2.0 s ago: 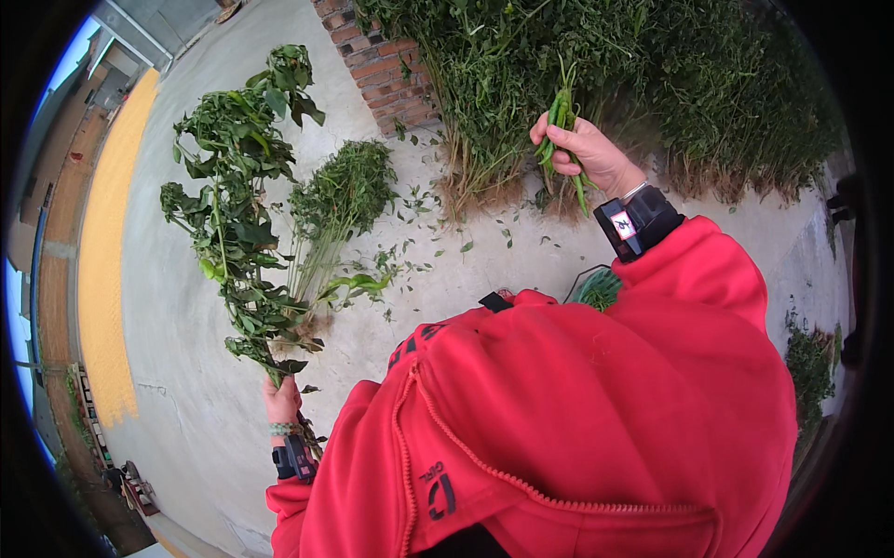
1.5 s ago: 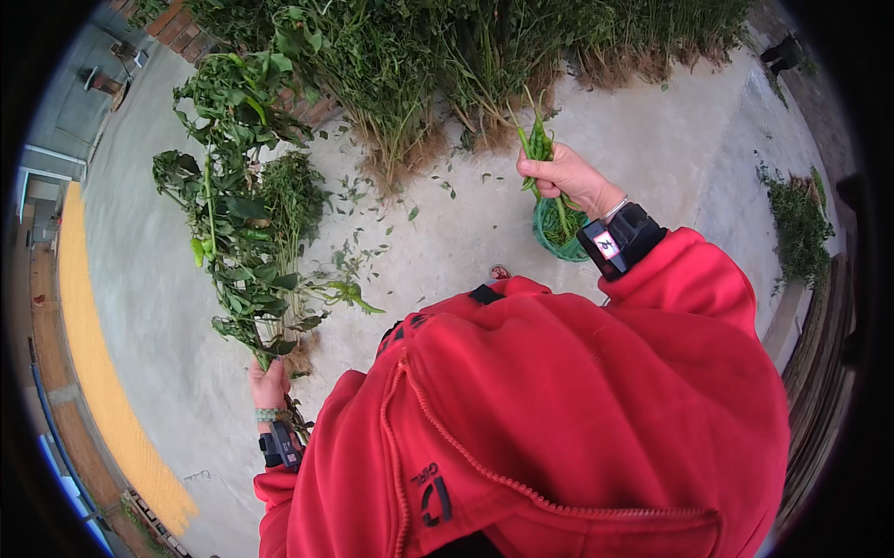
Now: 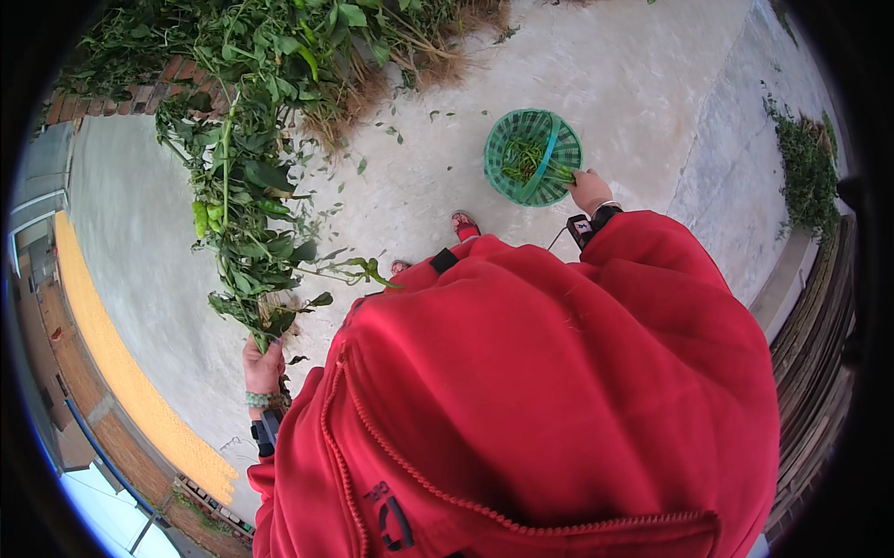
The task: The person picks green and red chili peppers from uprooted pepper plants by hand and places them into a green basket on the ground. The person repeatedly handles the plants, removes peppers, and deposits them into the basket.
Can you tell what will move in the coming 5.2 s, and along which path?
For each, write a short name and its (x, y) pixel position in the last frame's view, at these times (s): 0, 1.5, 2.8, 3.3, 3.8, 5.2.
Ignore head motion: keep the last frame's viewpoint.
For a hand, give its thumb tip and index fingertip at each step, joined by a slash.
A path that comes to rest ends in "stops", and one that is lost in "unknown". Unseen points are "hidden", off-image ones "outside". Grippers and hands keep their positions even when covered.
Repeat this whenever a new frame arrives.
uprooted pepper plant: (244, 202) (218, 250) (227, 244) (238, 218) (213, 203) (245, 208)
left hand: (277, 337)/(276, 335) (263, 345)/(260, 339) (265, 365)/(250, 362) (296, 360)/(283, 345) (280, 342)/(277, 341) (269, 350)/(261, 343)
right hand: (570, 185)/(573, 179) (235, 166)/(231, 166) (197, 294)/(203, 275) (231, 247)/(238, 249) (160, 163)/(147, 154) (211, 170)/(207, 153)

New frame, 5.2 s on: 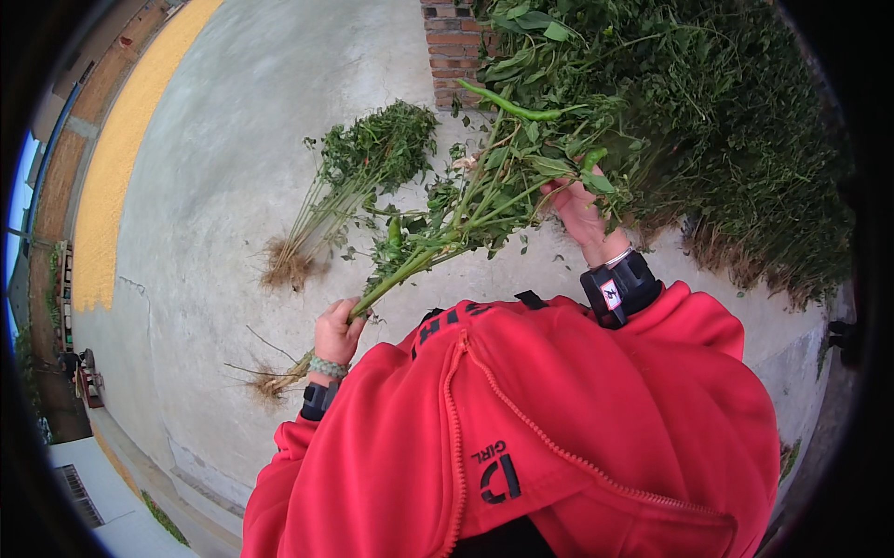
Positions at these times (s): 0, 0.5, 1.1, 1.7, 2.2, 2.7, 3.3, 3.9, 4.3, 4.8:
uprooted pepper plant: (482, 202) (568, 241) (526, 195) (479, 187) (450, 187) (406, 187) (389, 190) (398, 218) (396, 212) (403, 209)
long green chili peppers: (520, 107) (635, 171) (594, 136) (583, 192) (622, 197) (650, 202) (607, 201) (477, 184) (468, 176) (478, 164)
left hand: (359, 317)/(360, 304) (423, 319)/(427, 303) (377, 269)/(378, 252) (332, 252)/(332, 234) (323, 270)/(321, 251) (327, 277)/(311, 251) (321, 271)/(311, 241) (320, 274)/(324, 242) stops
right hand: (558, 174)/(562, 158) (621, 227)/(616, 217) (636, 171)/(630, 133) (597, 164)/(596, 158) (731, 165)/(713, 189) (614, 165)/(599, 173) (552, 191)/(540, 197) (442, 181)/(447, 169) (437, 170)/(439, 152) (451, 150)/(464, 143)

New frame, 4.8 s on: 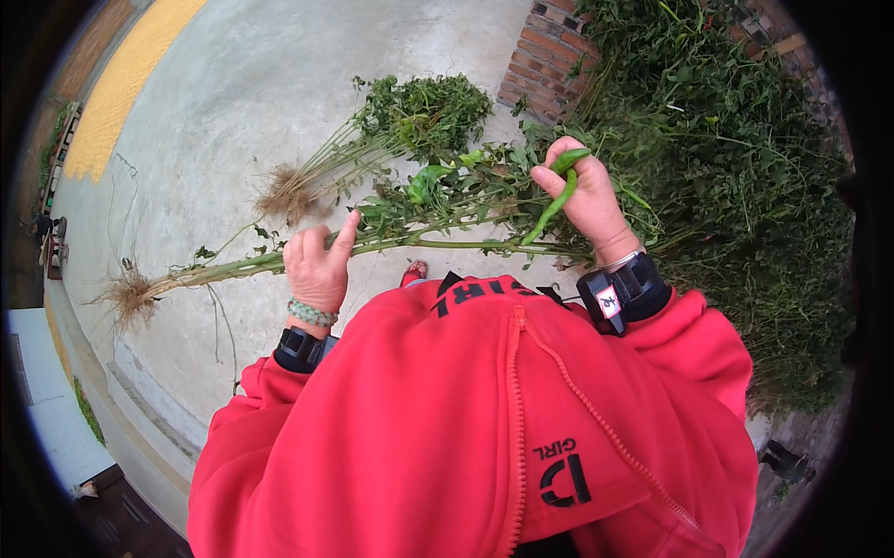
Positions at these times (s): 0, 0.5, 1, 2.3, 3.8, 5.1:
uprooted pepper plant: (454, 209) (445, 209) (452, 228) (403, 225) (422, 242) (511, 18)
long green chili peppers: (556, 202) (729, 235) (622, 218) (471, 249) (514, 228) (587, 451)
left hand: (335, 245)/(355, 214) (335, 243)/(352, 215) (343, 253)/(364, 227) (341, 237)/(365, 207) (358, 243)/(376, 217) (354, 149)/(369, 130)
right hand: (535, 176)/(550, 174) (716, 193)/(705, 197) (588, 174)/(586, 171) (470, 204)/(459, 192) (484, 215)/(469, 199) (596, 442)/(594, 440)

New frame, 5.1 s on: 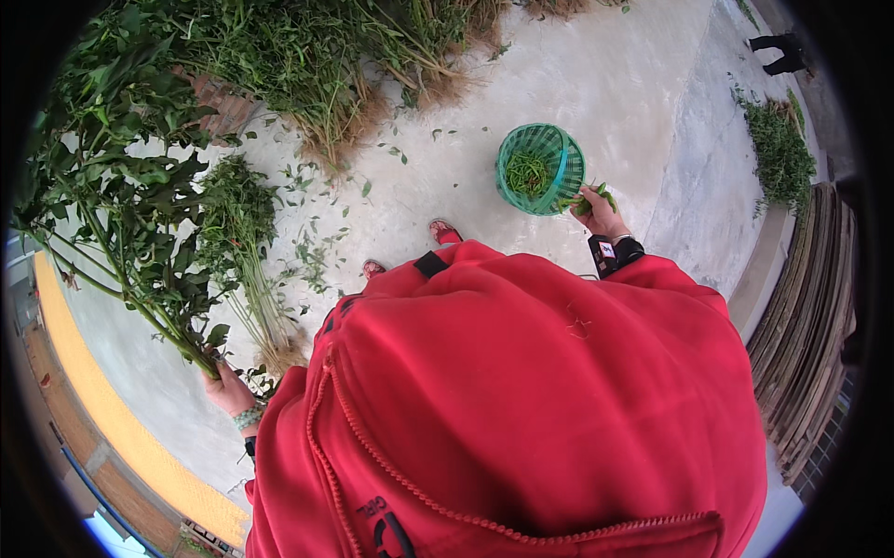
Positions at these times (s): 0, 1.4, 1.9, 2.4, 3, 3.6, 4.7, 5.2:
uprooted pepper plant: (126, 223) (142, 306) (152, 269) (174, 266) (170, 247) (92, 382) (76, 429) (72, 411)
left hand: (218, 361)/(206, 347) (219, 391)/(228, 390) (214, 396)/(217, 402) (217, 389)/(224, 400) (210, 385)/(211, 399) (179, 450)/(188, 462) (143, 445)/(148, 435) (139, 428)/(146, 421)
right hand: (583, 187)/(581, 188) (131, 185)/(127, 189) (108, 280)/(102, 248) (138, 234)/(135, 218) (199, 141)/(195, 126) outside (343, 74)/(346, 82) (282, 109)/(283, 108)

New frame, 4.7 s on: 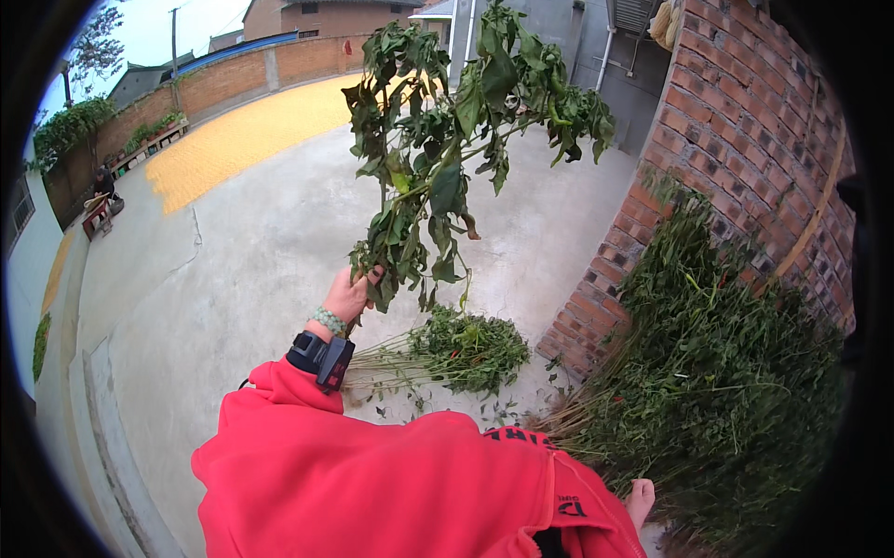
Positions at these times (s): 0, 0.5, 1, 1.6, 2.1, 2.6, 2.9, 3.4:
uprooted pepper plant: (426, 167) (444, 178) (492, 247) (485, 254) (509, 338) (486, 263) (498, 231) (531, 257)
thick green chili pepper: hidden hidden (654, 353) (638, 368) (660, 481) (661, 557) outside outside
left hand: (377, 267)/(382, 277) (398, 276)/(400, 288) (396, 330)/(403, 332) (409, 321)/(414, 321) (441, 322)/(446, 322) (398, 308)/(405, 305) (394, 300)/(400, 295) (420, 324)/(423, 323)
right hand: (641, 481)/(636, 484) (635, 463)/(636, 464) (663, 277)/(656, 258) (658, 298)/(638, 309) (678, 416)/(671, 434) (702, 539)/(684, 540) outside outside

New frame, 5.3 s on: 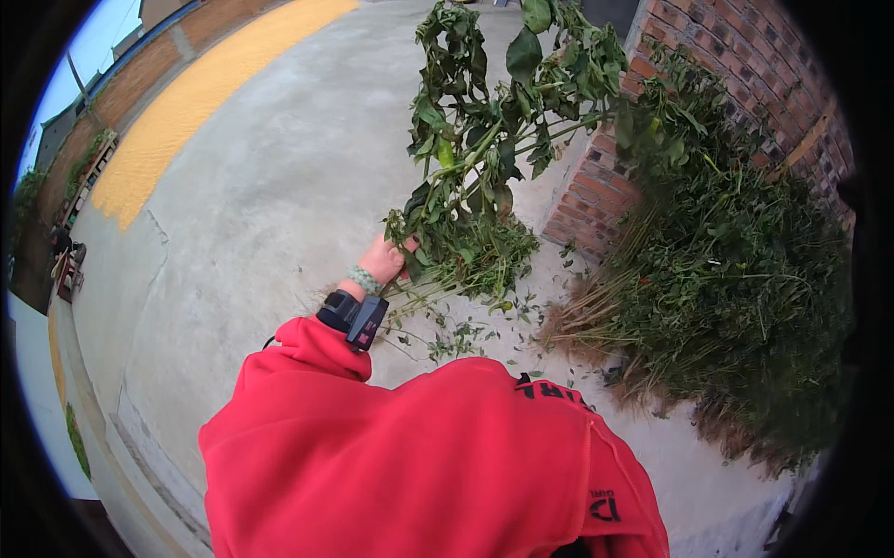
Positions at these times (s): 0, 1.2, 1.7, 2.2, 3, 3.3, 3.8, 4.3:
uprooted pepper plant: (475, 146) (527, 208) (558, 250) (522, 259) (472, 252) stops
small green chili pepper: hidden hidden hidden hidden (578, 347) (637, 389) (615, 512) hidden
left hand: (416, 239)/(417, 246) (435, 267)/(441, 254) (449, 305)/(453, 292) (398, 300)/(400, 288) (540, 334)/(568, 307) (570, 329)/(563, 324) (562, 344)/(572, 337) (620, 372)/(627, 364)
right hand: (611, 433)/(607, 431) (645, 336)/(638, 321) (549, 281)/(559, 276) (631, 315)/(636, 309) (585, 361)/(581, 357) (636, 400)/(630, 399) (614, 514)/(617, 510) (742, 475)/(750, 454)

